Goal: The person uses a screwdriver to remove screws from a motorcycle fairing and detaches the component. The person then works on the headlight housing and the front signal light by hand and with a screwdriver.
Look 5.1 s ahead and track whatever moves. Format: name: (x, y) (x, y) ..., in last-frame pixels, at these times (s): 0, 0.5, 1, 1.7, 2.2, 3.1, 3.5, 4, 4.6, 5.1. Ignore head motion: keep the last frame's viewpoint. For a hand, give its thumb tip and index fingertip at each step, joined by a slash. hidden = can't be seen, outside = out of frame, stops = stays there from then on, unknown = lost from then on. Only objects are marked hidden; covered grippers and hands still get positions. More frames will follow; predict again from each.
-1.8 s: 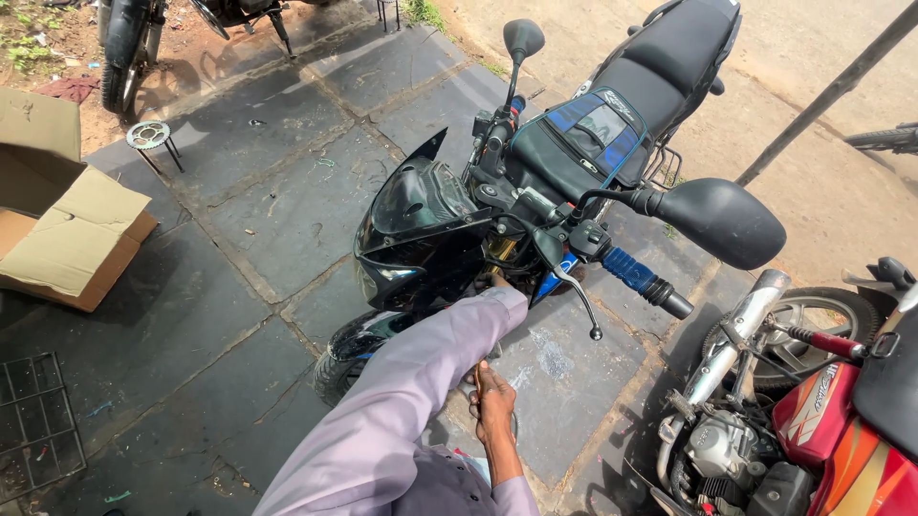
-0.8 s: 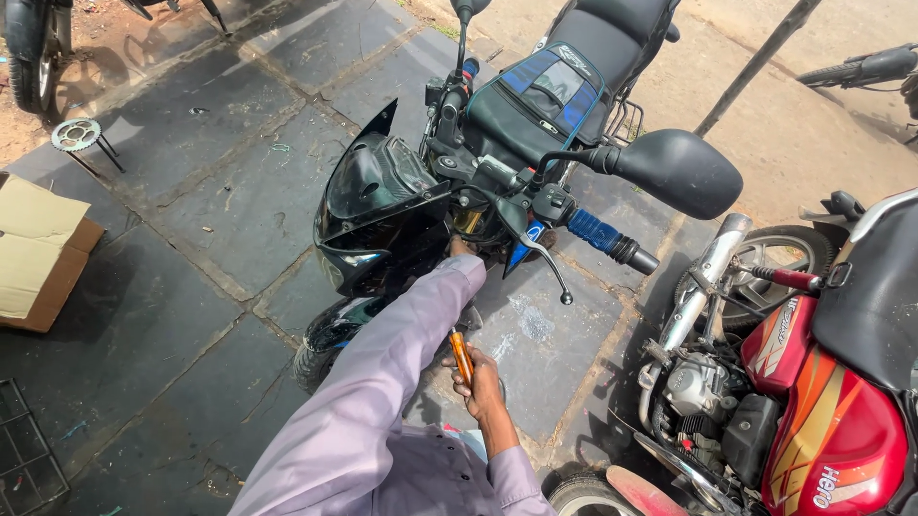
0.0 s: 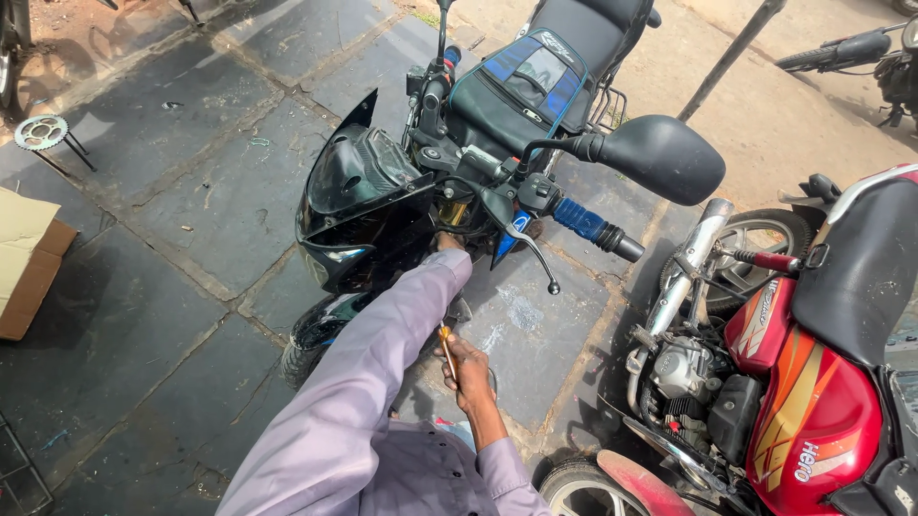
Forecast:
left hand: (483, 252)/(479, 248) (481, 246)/(476, 242) (476, 251)/(474, 244) (446, 257)/(448, 252) (428, 293)/(447, 302) (480, 258)/(478, 244) (458, 258)/(453, 249) (454, 251)/(451, 245) (451, 242)/(451, 239) (448, 247)/(441, 232)

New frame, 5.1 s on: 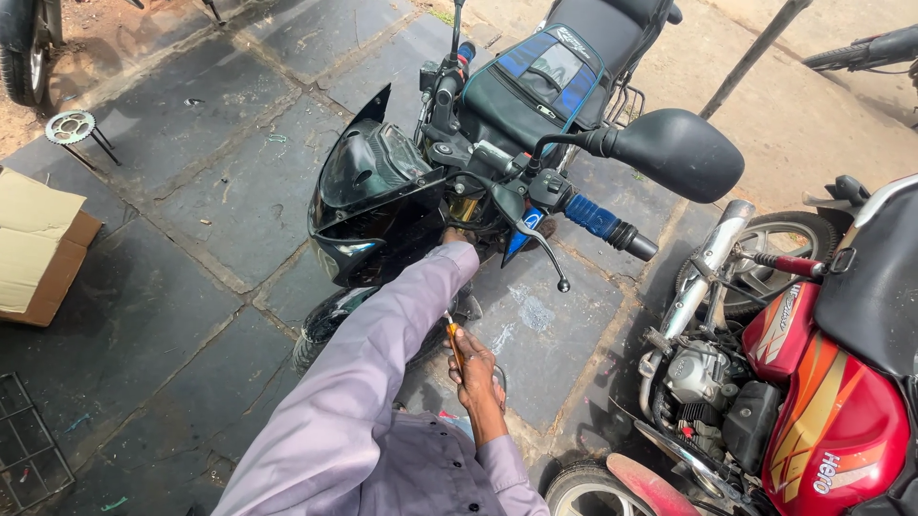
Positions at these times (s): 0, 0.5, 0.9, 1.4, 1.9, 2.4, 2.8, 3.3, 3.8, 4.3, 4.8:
left hand: (460, 245)/(453, 230) (466, 248)/(462, 244) (453, 256)/(454, 248) (454, 269)/(456, 250) (454, 267)/(456, 252) (452, 266)/(456, 252) (451, 265)/(454, 253) (450, 264)/(454, 254) (447, 264)/(451, 256) (450, 262)/(453, 257) (441, 247)/(444, 241)
right hand: (460, 334)/(454, 328) (453, 333)/(457, 327) (457, 336)/(451, 336) (455, 337)/(446, 333) (455, 341)/(447, 336) (453, 344)/(450, 336) (453, 343)/(453, 333) (458, 339)/(452, 335) (448, 340)/(452, 331) (459, 336)/(446, 339) (456, 337)/(444, 343)

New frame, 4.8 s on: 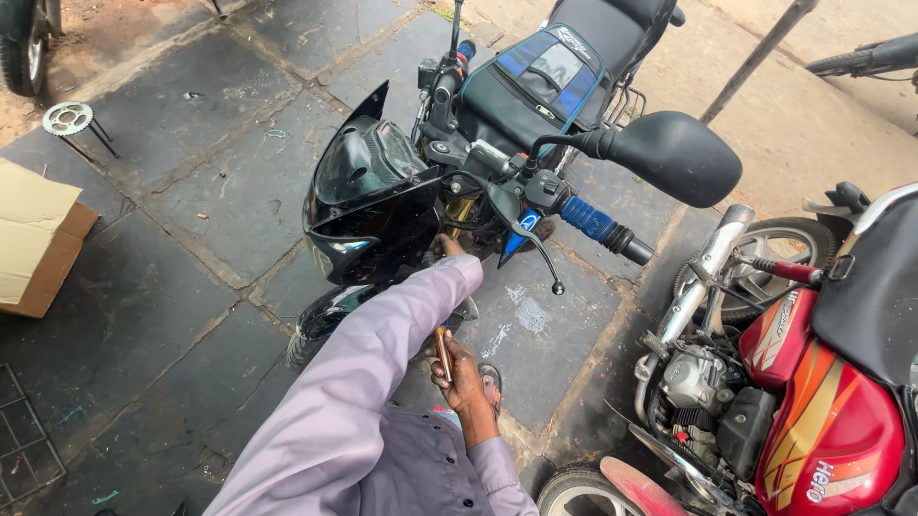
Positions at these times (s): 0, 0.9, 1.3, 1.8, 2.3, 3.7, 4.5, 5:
left hand: (435, 244)/(438, 238) (440, 262)/(440, 254) (438, 267)/(434, 262) (445, 270)/(438, 264) (430, 264)/(421, 256) (435, 263)/(431, 255) (446, 266)/(440, 259) (444, 273)/(437, 266)

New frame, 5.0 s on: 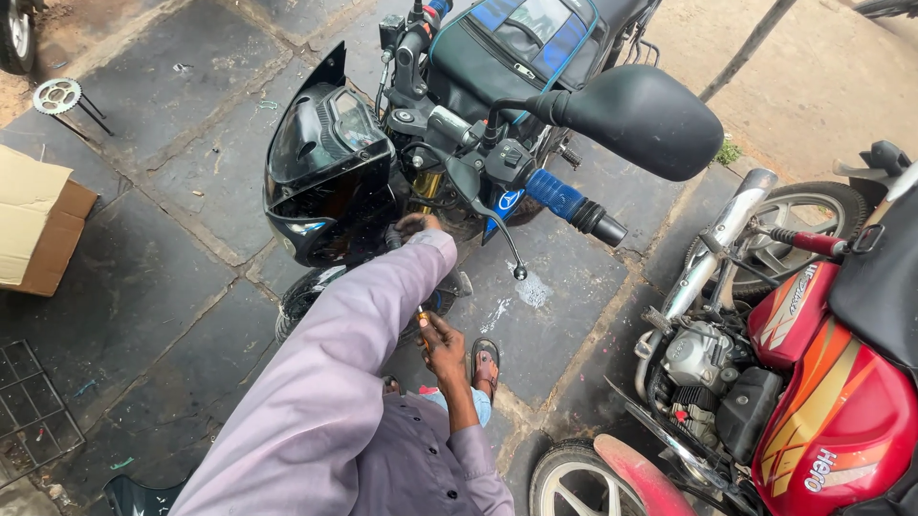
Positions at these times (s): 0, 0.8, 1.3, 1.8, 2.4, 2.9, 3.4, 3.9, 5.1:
orange-handled screwdriver: (423, 320) (458, 322) (687, 252) (714, 175) (652, 262) (435, 247) (454, 230) (491, 237) hidden
black motorcycle headlight fairing and handlebar assembly: (328, 153) (328, 153) (341, 155) (370, 206) (433, 237) (449, 221) (453, 227) (421, 176) (496, 488)
left hand: (422, 249)/(416, 241) (454, 242)/(453, 230) (297, 177)/(304, 174) (288, 225)/(271, 231) (363, 254)/(327, 231) (368, 305)/(376, 281) (273, 185)/(275, 177) outside (287, 70)/(297, 85)
right hand: (423, 323)/(424, 314) (461, 343)/(455, 338) (677, 234)/(683, 236) (695, 153)/(704, 165) (635, 249)/(635, 262) (419, 224)/(446, 220) (443, 213)/(464, 215) (487, 224)/(493, 234) (295, 126)/(300, 139)

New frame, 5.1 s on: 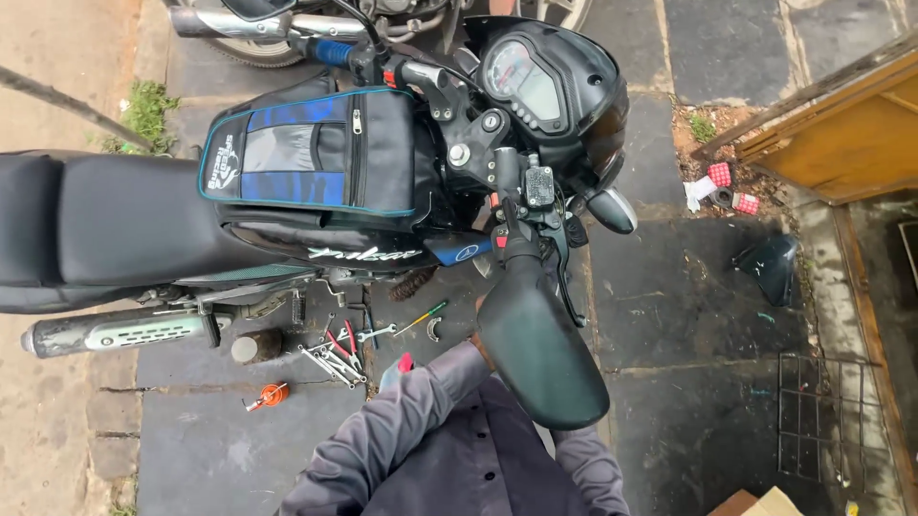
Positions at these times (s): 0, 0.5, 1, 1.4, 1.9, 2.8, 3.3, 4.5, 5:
orange-handled screwdriver: hidden (589, 305) (658, 261) (708, 188) (705, 171) (694, 149) (693, 152) (684, 155) (685, 154)
left hand: (546, 321)/(549, 298) (546, 315)/(546, 304) (592, 290)/(591, 284) (651, 221)/(644, 230) (621, 157)/(618, 159) (629, 118)/(626, 117) (626, 123)/(622, 124) (636, 124)/(626, 123) (643, 144)/(631, 118)
right hand: (542, 341)/(543, 333) (587, 324)/(595, 313) (665, 275)/(660, 270) (719, 194)/(707, 193) (720, 171)/(708, 171) (699, 145)/(687, 146) (692, 153)/(690, 144) (691, 157)/(681, 157) (687, 156)/(683, 155)

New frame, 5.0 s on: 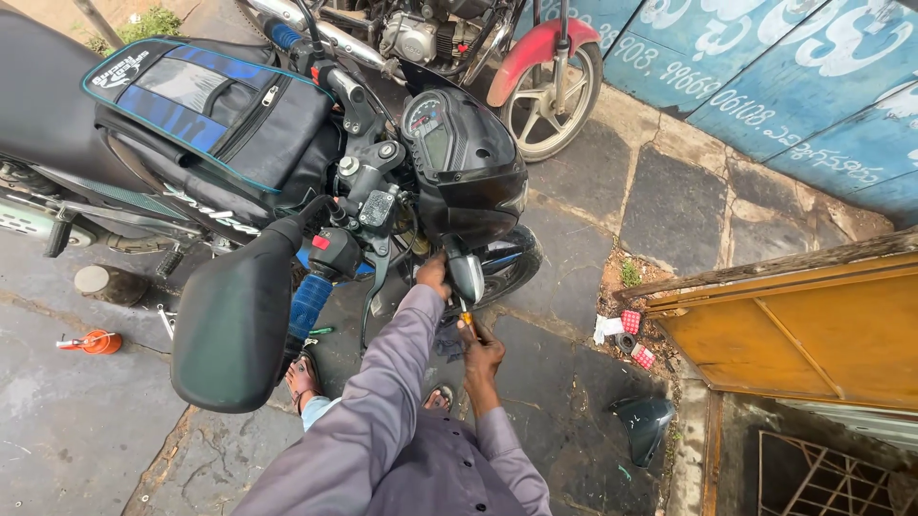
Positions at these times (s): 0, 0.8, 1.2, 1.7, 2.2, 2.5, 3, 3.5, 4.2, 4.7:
orange-handled screwdriver: (466, 318) (467, 329) (462, 331) (465, 330) (457, 325) (457, 318) (455, 330) stops
left hand: (448, 282)/(447, 246) (446, 279)/(446, 251) (443, 262)/(444, 249) (445, 273)/(444, 251) (443, 267)/(439, 246) (429, 277)/(430, 243) (432, 284)/(432, 251) (432, 283)/(430, 250) (430, 247)/(432, 247) (430, 280)/(431, 246)
right hand: (463, 323)/(467, 318) (470, 325)/(466, 325) (467, 327)/(461, 326) (471, 327)/(464, 323) (467, 322)/(457, 322) (450, 318)/(457, 311) (466, 324)/(455, 325) stops

